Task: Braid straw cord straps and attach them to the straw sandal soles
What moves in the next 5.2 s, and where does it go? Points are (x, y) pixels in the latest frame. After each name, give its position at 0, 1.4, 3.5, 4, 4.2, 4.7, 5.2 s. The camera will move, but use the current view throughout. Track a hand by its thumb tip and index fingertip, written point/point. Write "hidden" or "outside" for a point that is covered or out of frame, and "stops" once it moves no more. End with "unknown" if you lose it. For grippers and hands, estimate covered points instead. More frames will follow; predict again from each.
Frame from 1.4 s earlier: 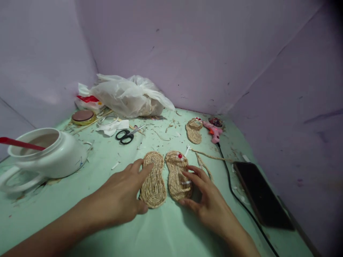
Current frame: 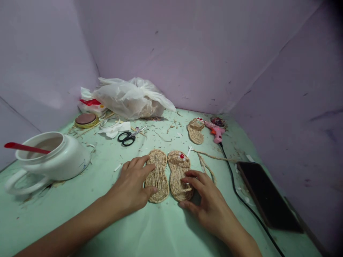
left hand: (154, 186)/(156, 167) (151, 184)/(155, 167) (141, 189)/(151, 166) (139, 192)/(151, 165) (140, 177)/(151, 161) (157, 186)/(157, 162) (148, 167)/(150, 152)

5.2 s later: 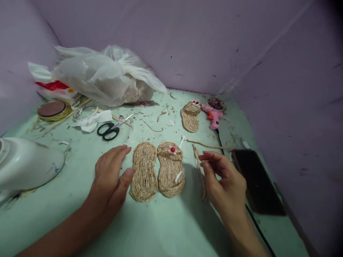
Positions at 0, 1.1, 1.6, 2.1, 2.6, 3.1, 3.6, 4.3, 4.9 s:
left hand: (130, 169)/(132, 151) (134, 148)/(140, 147) (151, 156)/(145, 150) (153, 159)/(146, 153) (131, 150)/(134, 144) (133, 149)/(138, 148) (138, 153)/(139, 146) (137, 150)/(139, 146) (137, 149)/(139, 145)
right hand: (205, 162)/(203, 154) (194, 167)/(192, 161) (191, 173)/(186, 166) (190, 173)/(184, 168) (167, 202)/(167, 185) (172, 194)/(164, 185) (176, 192)/(167, 186) (169, 215)/(165, 213) (146, 220)/(142, 217)

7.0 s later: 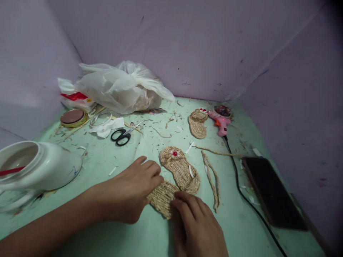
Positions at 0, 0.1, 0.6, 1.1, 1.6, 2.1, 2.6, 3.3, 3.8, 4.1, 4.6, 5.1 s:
plain woven straw sole: (159, 195) (160, 195) (154, 193) (154, 191) (152, 192) (157, 190) stops
straw sandal with one red bead: (180, 169) (180, 169) (180, 169) (180, 169) (180, 169) (184, 172) (184, 172) (183, 168) (177, 162) (176, 160) (191, 103) (187, 100)
left hand: (147, 197)/(162, 187) (148, 199)/(162, 186) (148, 198)/(162, 187) (144, 197)/(164, 188) (150, 199)/(163, 185) (175, 172)/(188, 166) (177, 170)/(186, 168) (173, 173)/(182, 168) (133, 179)/(140, 174) (133, 178)/(141, 175) (132, 177)/(140, 172) (131, 173)/(137, 166)
right hand: (179, 220)/(170, 204) (176, 221)/(170, 203) (162, 208)/(158, 196) (162, 207)/(155, 196) (158, 220)/(156, 201) (187, 185)/(188, 168) (187, 185)/(186, 170) (186, 184)/(182, 175) (178, 180)/(185, 175) (181, 172)/(181, 167) (196, 112)/(196, 107) (192, 102)/(194, 98)

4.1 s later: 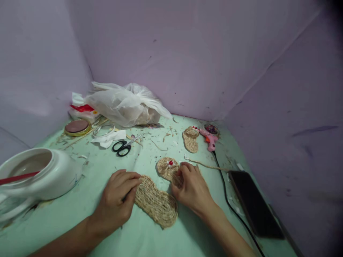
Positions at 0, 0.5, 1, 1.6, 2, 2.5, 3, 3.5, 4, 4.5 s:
straw sandal with one red bead: (172, 172) (186, 122) (182, 119) stops
doubled length of straw cord: (204, 177) (204, 177) (204, 177) (204, 177) (204, 177) (204, 177) (204, 177) (204, 190) (210, 188) (209, 186)
left hand: (134, 187)/(143, 184) (132, 187)/(140, 182) (132, 183)/(139, 176) (134, 187)/(135, 177) (150, 179)/(153, 168) (145, 163)/(149, 161) (147, 148)/(149, 143) (154, 159)/(158, 157) (156, 163)/(159, 163) (158, 163)/(161, 163)
right hand: (177, 184)/(177, 179) (190, 129)/(190, 126) (187, 121)/(188, 118) (169, 228)/(165, 195) (185, 201)/(181, 183) (212, 174)/(210, 169) outside (204, 176)/(202, 177) (219, 170)/(217, 165) (173, 183)/(175, 169)

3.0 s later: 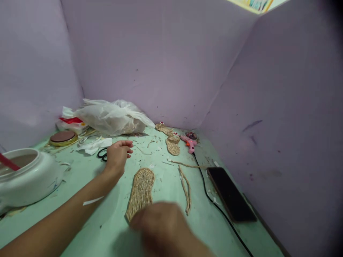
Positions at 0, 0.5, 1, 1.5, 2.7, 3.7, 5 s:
plain woven straw sole: (140, 195) (140, 195) (140, 195) (140, 199) (146, 189) (146, 187) (149, 185)
doubled length of straw cord: (185, 188) (184, 186) (188, 182) stops
left hand: (129, 148)/(131, 144) (136, 158)/(140, 156) (138, 163)/(142, 164) (140, 163)/(143, 164) (145, 162)/(152, 161) (150, 168)/(150, 164) (161, 123)/(158, 121)
right hand: (133, 244)/(119, 244) (183, 172)/(182, 175) (192, 162)/(192, 160) (154, 179)/(156, 167) (158, 171)/(164, 165) (155, 174)/(161, 168) (156, 187)/(153, 175)

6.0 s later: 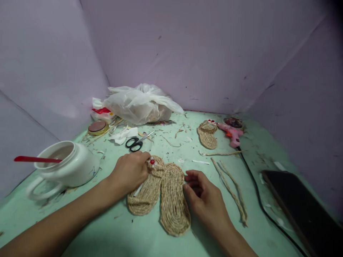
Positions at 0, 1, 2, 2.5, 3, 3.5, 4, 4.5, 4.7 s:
plain woven straw sole: (174, 199) (175, 198) (165, 198) (163, 198) (164, 198) (164, 197) (166, 193) stops
straw sandal with one red bead: (183, 159) (202, 189) (194, 197) (194, 197) (195, 198) (194, 195) (198, 189) stops
doubled length of straw cord: (232, 189) (232, 189) (232, 189) (232, 189) (232, 189) (232, 189) (231, 185) (221, 168) (215, 170)
right hand: (186, 184)/(185, 175) (203, 179)/(200, 169) (206, 188)/(201, 174) (206, 190)/(200, 175) (206, 191)/(201, 176) (206, 189)/(202, 175) (228, 169)/(227, 170) (224, 164)/(224, 167) (219, 171)/(218, 177)

